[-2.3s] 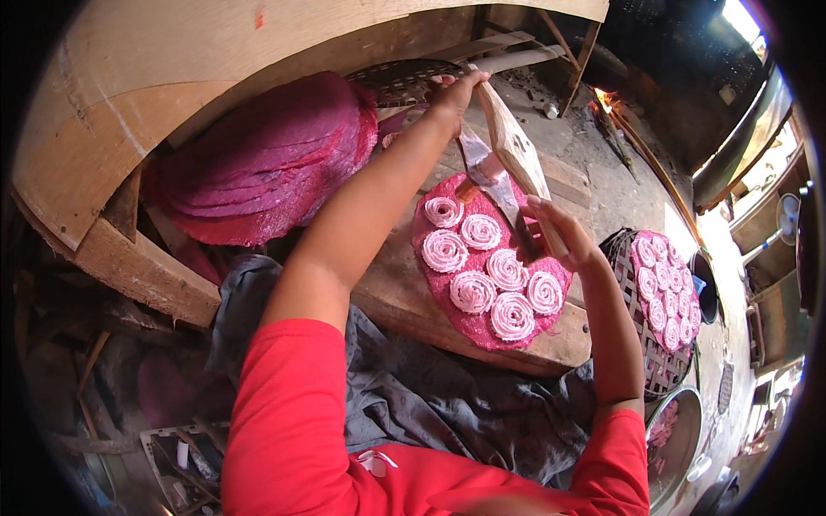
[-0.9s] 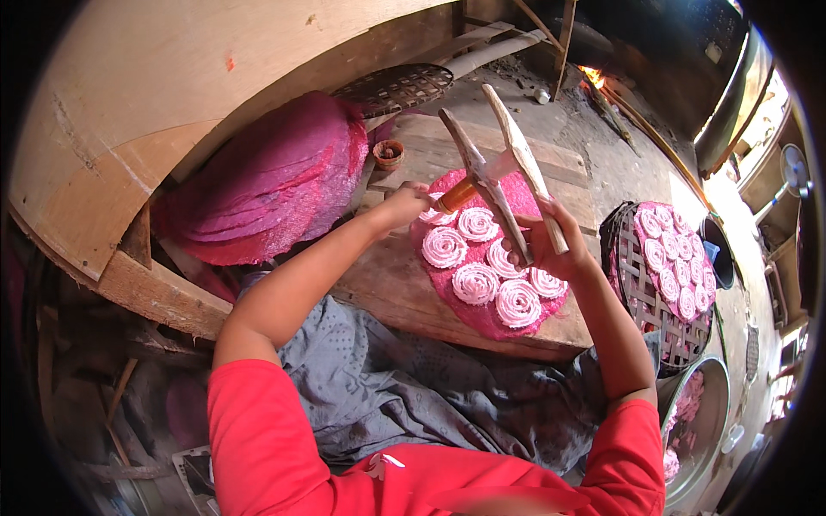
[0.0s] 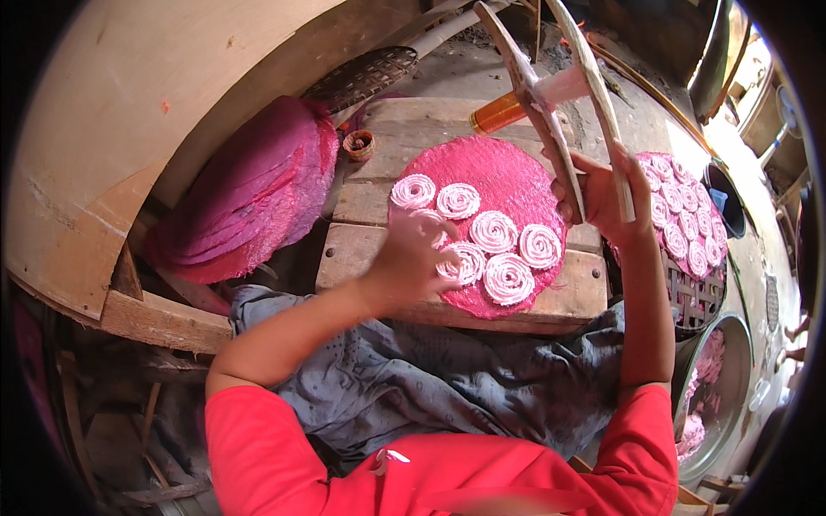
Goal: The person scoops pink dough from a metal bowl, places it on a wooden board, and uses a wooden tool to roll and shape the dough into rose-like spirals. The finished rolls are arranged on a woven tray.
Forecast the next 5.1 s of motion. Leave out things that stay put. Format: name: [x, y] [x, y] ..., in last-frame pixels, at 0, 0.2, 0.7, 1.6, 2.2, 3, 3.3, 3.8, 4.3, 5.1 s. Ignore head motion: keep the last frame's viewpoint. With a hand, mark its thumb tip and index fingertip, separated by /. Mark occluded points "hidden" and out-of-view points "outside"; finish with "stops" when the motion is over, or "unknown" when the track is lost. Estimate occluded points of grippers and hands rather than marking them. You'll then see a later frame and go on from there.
wooden press handle with brass barrel: [532, 97] [545, 90] [565, 90] [518, 235] [502, 226] [506, 211] [483, 240] [471, 235] [488, 196] [489, 172]
wooden press handle with white plunger: [594, 80] [605, 76] [620, 78] [582, 194] [532, 187] [536, 174] [511, 207] [501, 199] [521, 170] [510, 144]
round red mesh mat with dough spirals: [478, 226] [479, 226] [458, 219] [439, 227] stops
left hand: [448, 279]/[448, 260] [473, 317]/[476, 305] [359, 231]/[364, 226] [427, 61]/[502, 54] [385, 124]/[414, 108] [379, 102]/[411, 84] [364, 133]/[390, 121] [346, 136]/[361, 123] [356, 89]/[406, 77] [381, 95]/[405, 86]
right hand: [619, 143]/[548, 157] [630, 138]/[556, 150] [643, 138]/[570, 143] [639, 227]/[542, 288] [577, 213]/[561, 256] [592, 209]/[586, 258] [563, 218]/[534, 261] [487, 266]/[477, 284] [575, 173]/[527, 229] [546, 154]/[558, 218]

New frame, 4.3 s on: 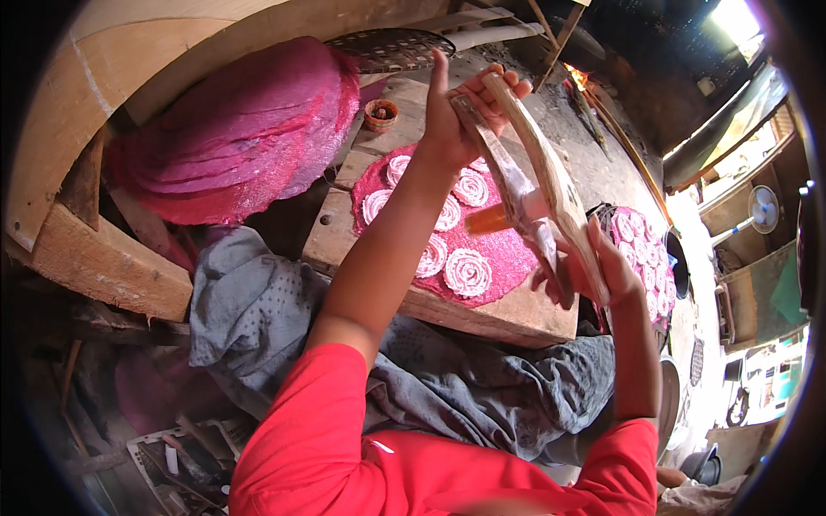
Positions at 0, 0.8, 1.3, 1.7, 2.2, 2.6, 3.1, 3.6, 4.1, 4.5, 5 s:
wooden press handle with brass barrel: [523, 209] [524, 187] [512, 186] [497, 204] [502, 201] [545, 239] [558, 238] [563, 227] [547, 257] [543, 258] [547, 249]
wooden press handle with white plunger: [561, 196] [552, 169] [539, 172] [523, 190] [536, 191] [567, 224] [579, 221] [583, 212] [565, 242] [562, 236] [569, 231]
left hand: [425, 58]/[486, 71] [434, 74]/[468, 77] [433, 69]/[462, 73] [418, 84]/[439, 89] [416, 55]/[442, 68] [468, 115]/[507, 126] [479, 111]/[512, 119] [493, 109]/[516, 116] [484, 141]/[503, 148] [476, 129]/[488, 137] [475, 102]/[479, 118]
right hand: [599, 213]/[539, 248] [582, 189]/[571, 245] [569, 192]/[554, 239] [541, 209]/[494, 213] [471, 234]/[481, 222] [590, 232]/[563, 277] [605, 234]/[588, 284] [612, 230]/[597, 270] [594, 253]/[580, 298] [591, 256]/[551, 250] [527, 278]/[528, 274]

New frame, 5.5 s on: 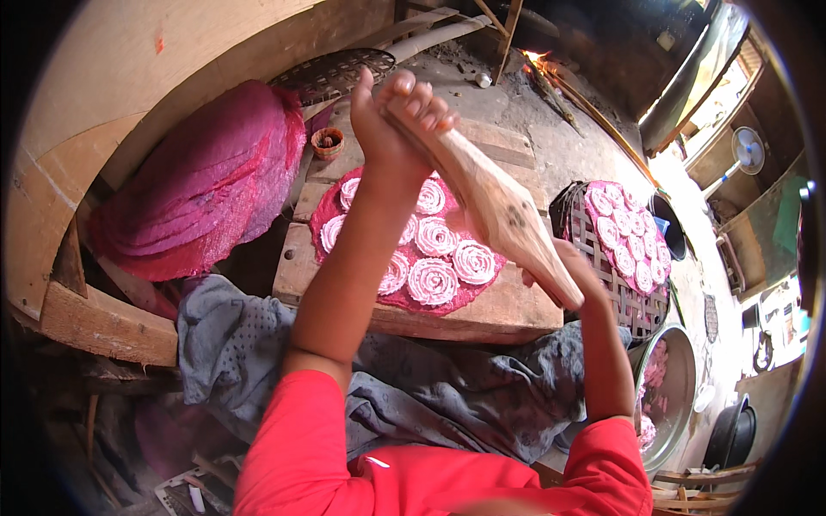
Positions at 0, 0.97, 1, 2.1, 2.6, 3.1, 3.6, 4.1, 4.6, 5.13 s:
wooden press handle with brass barrel: [484, 232] [468, 359] [482, 363] [423, 24] [326, 91] [448, 198] [420, 126] [413, 127] [351, 87] [374, 113]
wooden press handle with white plunger: [503, 210] [451, 368] [472, 364] [584, 196] [312, 143] [302, 163] [261, 184] [272, 191] [281, 197] [279, 195]
flat dough spatula: hidden hidden hidden [651, 414] [646, 409] [591, 264] [604, 223] [559, 125] [449, 221] [467, 237]
left hand: [368, 66]/[400, 86] [483, 405]/[509, 383] [490, 405]/[516, 384] [471, 33]/[464, 50] [345, 102]/[368, 71] [453, 176]/[449, 159] [434, 136]/[419, 125] [427, 132]/[416, 117] [379, 99]/[374, 83] [387, 109]/[361, 92]
right hand: [547, 240]/[519, 259] [508, 336]/[490, 304] [521, 381]/[504, 313] [663, 273]/[644, 253] [647, 412]/[642, 418] [619, 308]/[610, 292] [610, 269]/[605, 243] [507, 213]/[512, 174] [473, 277]/[473, 229] [486, 303]/[475, 274]

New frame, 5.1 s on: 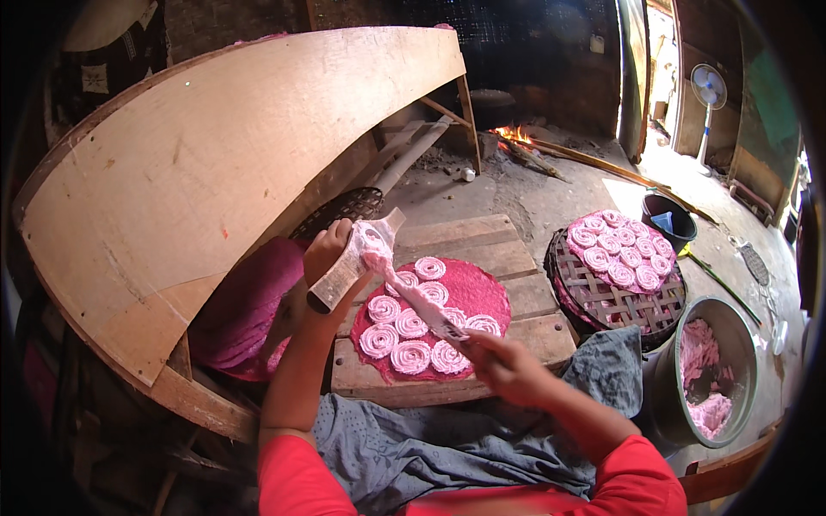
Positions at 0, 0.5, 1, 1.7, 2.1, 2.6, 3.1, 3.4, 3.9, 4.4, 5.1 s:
wooden press handle with brass barrel: [365, 249] [425, 291] [243, 234] [420, 262] [485, 309] [496, 320] [506, 270] [497, 272] [495, 259] [489, 250] [508, 263]
wooden press handle with white plunger: [319, 314] [317, 311] [315, 304] [573, 330] [550, 268] [540, 303] [545, 233] [504, 240] [500, 230] [493, 223] [513, 235]
flat dough spatula: [423, 307] [477, 301] [696, 375] [702, 366] stops
left hand: [373, 244]/[353, 238] [433, 285]/[410, 274] [276, 232]/[274, 226] [437, 265]/[433, 247] [502, 333]/[500, 316] [511, 361]/[522, 323] [438, 158]/[471, 153] [418, 216]/[437, 207] [406, 209]/[421, 201] [399, 200]/[418, 192] [414, 212]/[420, 211]
right hand: [474, 350]/[461, 334] [518, 322]/[493, 297] [711, 357]/[711, 356] [589, 301]/[539, 322] [543, 301]/[548, 253] [585, 315]/[527, 363] [586, 244]/[528, 313] [530, 240]/[531, 285] [527, 233]/[540, 272] [526, 229]/[549, 271] [520, 263]/[507, 290]

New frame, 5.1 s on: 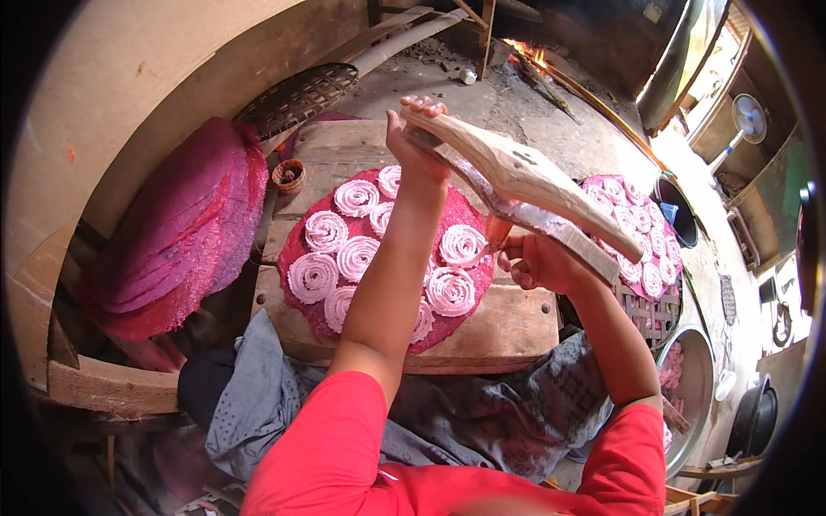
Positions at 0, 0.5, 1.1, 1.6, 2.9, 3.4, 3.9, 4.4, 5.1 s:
wooden press handle with brass barrel: [510, 209] [482, 199] [457, 174] [449, 170] [437, 178] [415, 139] [482, 151] [491, 154] [491, 154]
wooden press handle with white plunger: [527, 174] [507, 168] [462, 145] [459, 144] [438, 149] [434, 120] [467, 151] [479, 156] [479, 156]
round red mesh mat with dough spirals: [387, 258] [387, 258] [387, 258] [387, 258] [387, 258] [387, 258] [387, 258] [387, 254] [457, 234]
left hand: [395, 104]/[404, 104] [350, 73]/[375, 76] [342, 98]/[366, 95] [335, 89]/[359, 89] [297, 95]/[315, 106] [279, 38]/[319, 38] [292, 225]/[290, 220] [296, 242]/[286, 251] [325, 177]/[313, 183]
right hand: [525, 215]/[497, 242] [495, 209]/[488, 211] [494, 146]/[511, 206] [494, 140]/[515, 203] [444, 202]/[448, 221] [486, 161]/[483, 180] [495, 183]/[509, 168] [473, 220]/[480, 221] [565, 222]/[559, 218]

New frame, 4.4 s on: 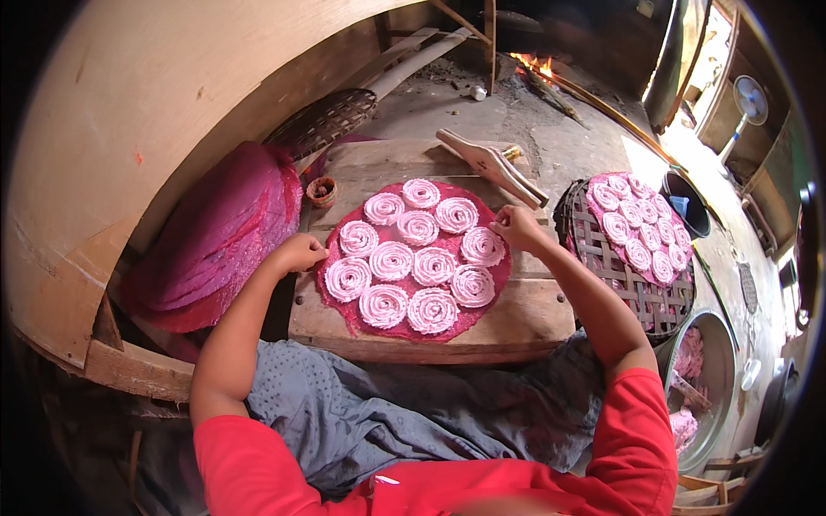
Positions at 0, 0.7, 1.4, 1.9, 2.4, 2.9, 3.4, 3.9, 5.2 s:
wooden press handle with brass barrel: [501, 164] [501, 164] [501, 164] [501, 164] [501, 164] [496, 159] [509, 142] [569, 114] [526, 163]
wooden press handle with white plunger: [488, 165] [488, 165] [488, 165] [488, 165] [488, 165] [484, 162] [494, 140] [561, 102] [531, 146]
round red mesh mat with dough spirals: [413, 258] [472, 230] [645, 261] stops
round pink mesh mat: hidden hidden hidden hidden hidden [213, 230] [221, 224] [424, 240] [440, 245]
left hand: [329, 252]/[320, 261] [356, 189]/[346, 194] [603, 183]/[597, 175] [582, 183]/[579, 171] [357, 243]/[345, 239] [250, 221]/[231, 195] [234, 179]/[233, 176] [450, 304]/[444, 291] [367, 261]/[360, 228]
right hand: [490, 224]/[497, 226] [569, 215]/[564, 213] [701, 296]/[698, 298] [701, 304]/[704, 306] [561, 232]/[570, 245] [512, 197]/[529, 169] [518, 174]/[530, 160] [581, 161]/[590, 157] [573, 199]/[556, 217]

